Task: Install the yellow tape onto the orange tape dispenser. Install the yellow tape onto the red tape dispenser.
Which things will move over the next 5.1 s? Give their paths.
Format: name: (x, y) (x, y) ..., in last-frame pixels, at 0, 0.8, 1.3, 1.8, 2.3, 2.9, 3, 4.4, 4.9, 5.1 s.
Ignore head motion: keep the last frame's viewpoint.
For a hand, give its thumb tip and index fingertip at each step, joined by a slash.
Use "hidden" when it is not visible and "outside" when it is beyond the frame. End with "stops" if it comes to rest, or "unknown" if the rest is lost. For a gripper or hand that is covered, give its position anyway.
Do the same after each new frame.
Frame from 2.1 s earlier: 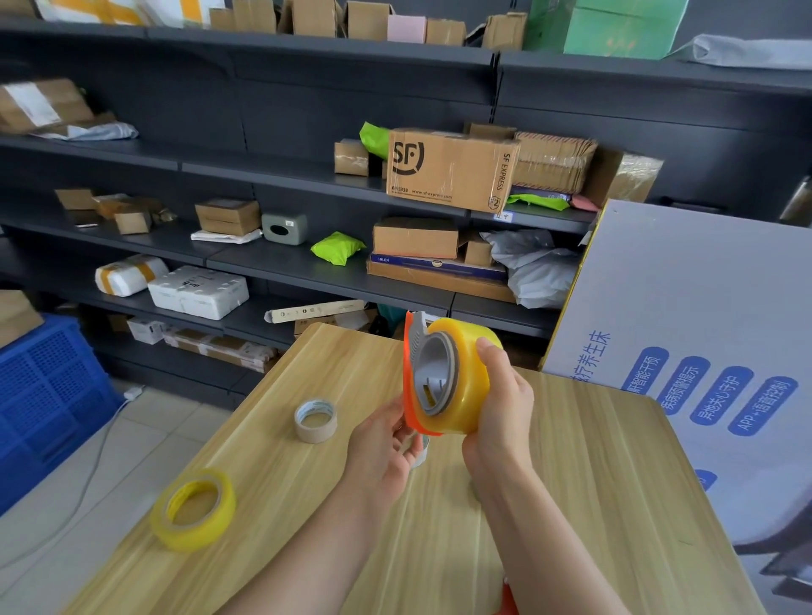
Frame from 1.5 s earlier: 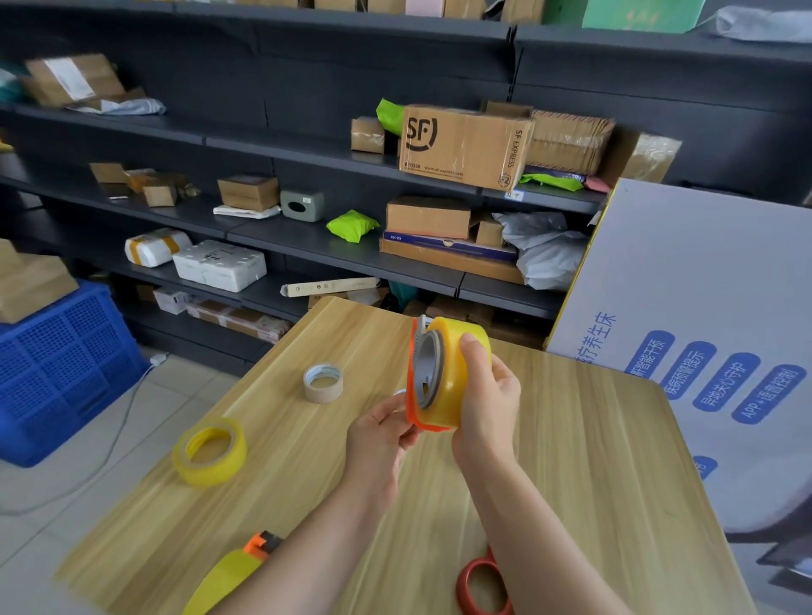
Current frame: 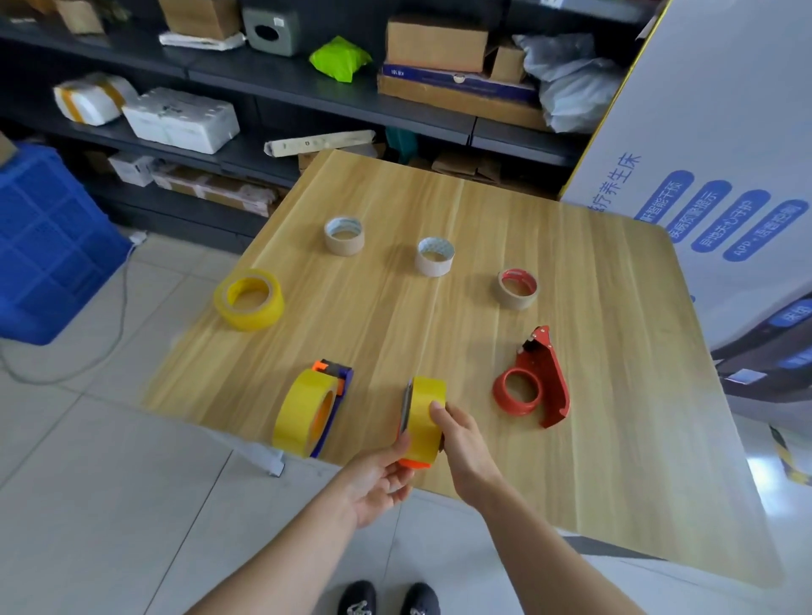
yellow tape roll: (249, 299) (249, 299) (249, 299) (249, 299) (249, 299) (248, 297) (250, 299) (390, 259) (475, 262) (481, 247)
left hand: (415, 436)/(422, 449) (424, 428)/(418, 419) (420, 427)/(405, 412) (384, 407)/(366, 411) (259, 357)/(251, 347) (216, 327)/(217, 319) (219, 326)/(218, 318) (363, 196)/(385, 242) (478, 191)/(480, 227) (449, 166)/(490, 238)
right hand: (430, 404)/(420, 420) (423, 437)/(413, 434) (430, 427)/(436, 440) (432, 405)/(434, 393) (343, 361)/(344, 328) (255, 326)/(255, 301) (252, 330)/(251, 305) (395, 243)/(371, 231) (503, 238)/(477, 235) (514, 230)/(486, 219)

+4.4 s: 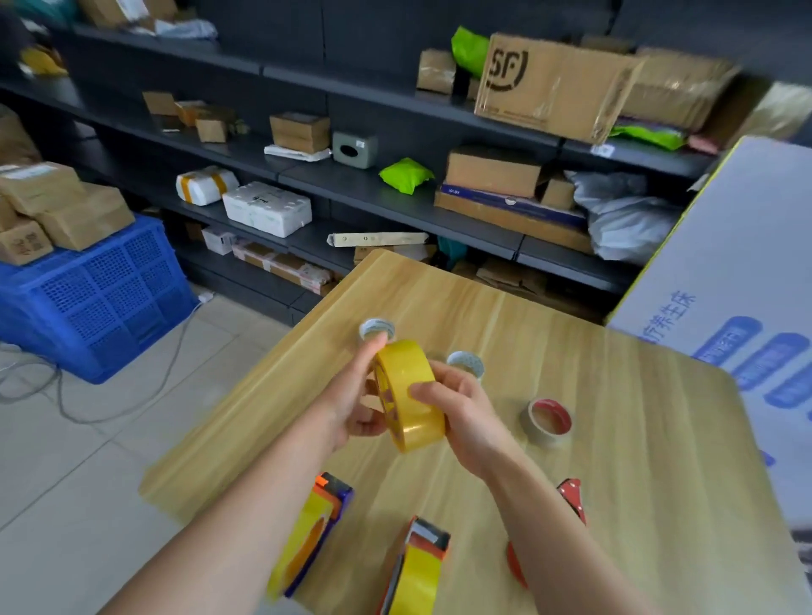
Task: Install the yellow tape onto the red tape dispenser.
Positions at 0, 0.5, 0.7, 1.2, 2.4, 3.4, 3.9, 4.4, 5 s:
yellow tape roll: (409, 394) (509, 431) (517, 413) (538, 377) (639, 411) (600, 442) (586, 523) (557, 540) (554, 545)
left hand: (389, 333)/(405, 376) (502, 356)/(503, 388) (474, 326)/(514, 397) (528, 305)/(537, 359) (685, 383)/(660, 347) (534, 321)/(534, 337) (512, 440)/(508, 453) (492, 471)/(495, 484) (500, 482)/(503, 494)
right hand: (410, 391)/(389, 374) (522, 420)/(495, 408) (535, 415)/(506, 392) (562, 330)/(526, 360) (722, 333)/(590, 375) (590, 416)/(588, 438) (549, 527)/(562, 515) (512, 551)/(530, 534) (502, 593)/(530, 581)

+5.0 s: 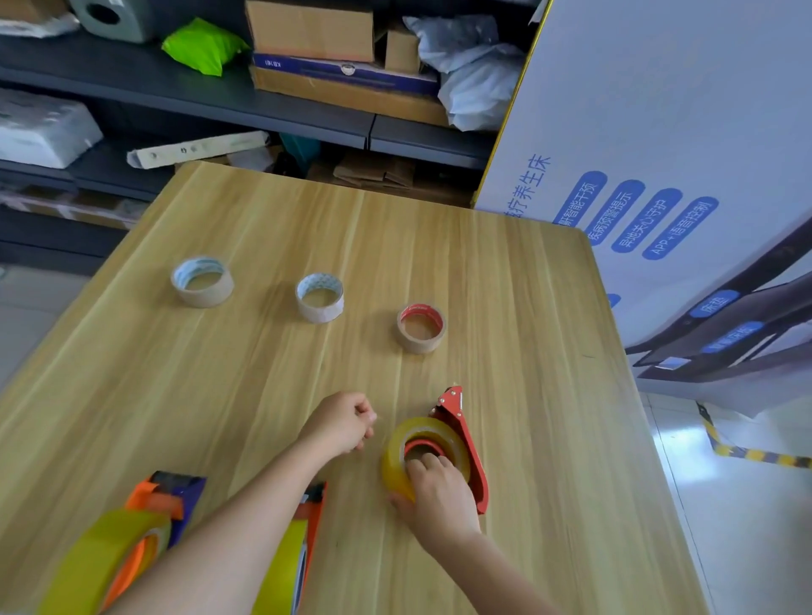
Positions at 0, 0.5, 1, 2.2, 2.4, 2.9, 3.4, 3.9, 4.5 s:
yellow tape roll: (425, 458) (427, 465) (399, 431) (409, 416) (410, 419) (415, 398) (398, 398) (407, 399) (408, 419)
red tape dispenser: (457, 446) (457, 446) (422, 436) (398, 443) (380, 422) (381, 377) (353, 363) (365, 366) (386, 363)
left hand: (367, 412)/(370, 424) (355, 420)/(366, 431) (380, 352)/(378, 370) (382, 341)/(366, 351) (373, 315)/(358, 330) (378, 248)/(361, 269) (297, 150)/(287, 181) (290, 135)/(285, 164) (285, 139)/(309, 172)
right hand: (382, 519)/(409, 496) (390, 493)/(414, 477) (393, 453)/(388, 442) (441, 476)/(411, 444) (410, 414)/(389, 416) (388, 392)/(384, 401) (392, 401)/(375, 402) (414, 420)/(387, 408) (402, 460)/(381, 418)

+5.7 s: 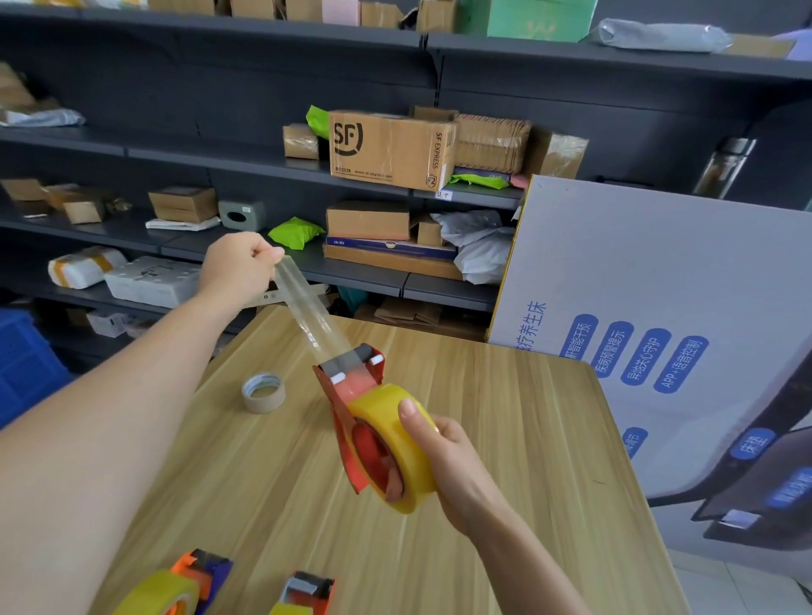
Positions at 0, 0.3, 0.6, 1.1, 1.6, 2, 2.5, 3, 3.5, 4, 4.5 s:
yellow tape roll: (392, 448) (410, 441) (429, 442) (452, 404) (469, 384) (468, 392) (448, 415) (456, 390) (462, 379) (464, 382) (453, 387)
red tape dispenser: (357, 420) (365, 416) (388, 413) (410, 379) (430, 370) (427, 374) (395, 392) (413, 366) (428, 366) (438, 374) (431, 384)
left hand: (273, 246)/(272, 268) (271, 251)/(269, 271) (291, 307)/(289, 318) (341, 379)/(347, 373) (397, 413)/(408, 403) (373, 397)/(383, 388) (308, 262)/(317, 281) (350, 361)/(352, 363) (411, 405)/(421, 400) (423, 410)/(443, 421) (435, 429)/(448, 439)
right hand: (392, 400)/(376, 453) (421, 420)/(404, 452) (452, 419)/(430, 466) (489, 371)/(463, 412) (506, 350)/(481, 366) (502, 356)/(469, 376) (486, 392)/(465, 451) (488, 368)/(458, 420) (497, 344)/(468, 372) (497, 344)/(466, 369) (482, 349)/(449, 376)

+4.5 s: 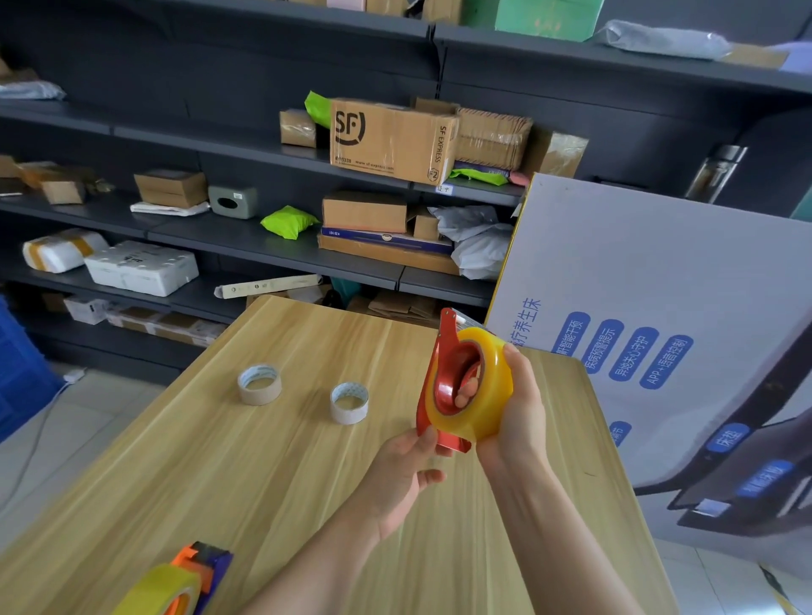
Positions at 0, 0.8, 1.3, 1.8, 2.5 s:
yellow tape roll: (469, 384) (439, 569) outside outside outside
red tape dispenser: (445, 380) (425, 601) outside outside outside
left hand: (449, 424)/(458, 434) outside outside outside outside
right hand: (498, 347)/(467, 373) (439, 533)/(416, 548) outside outside outside

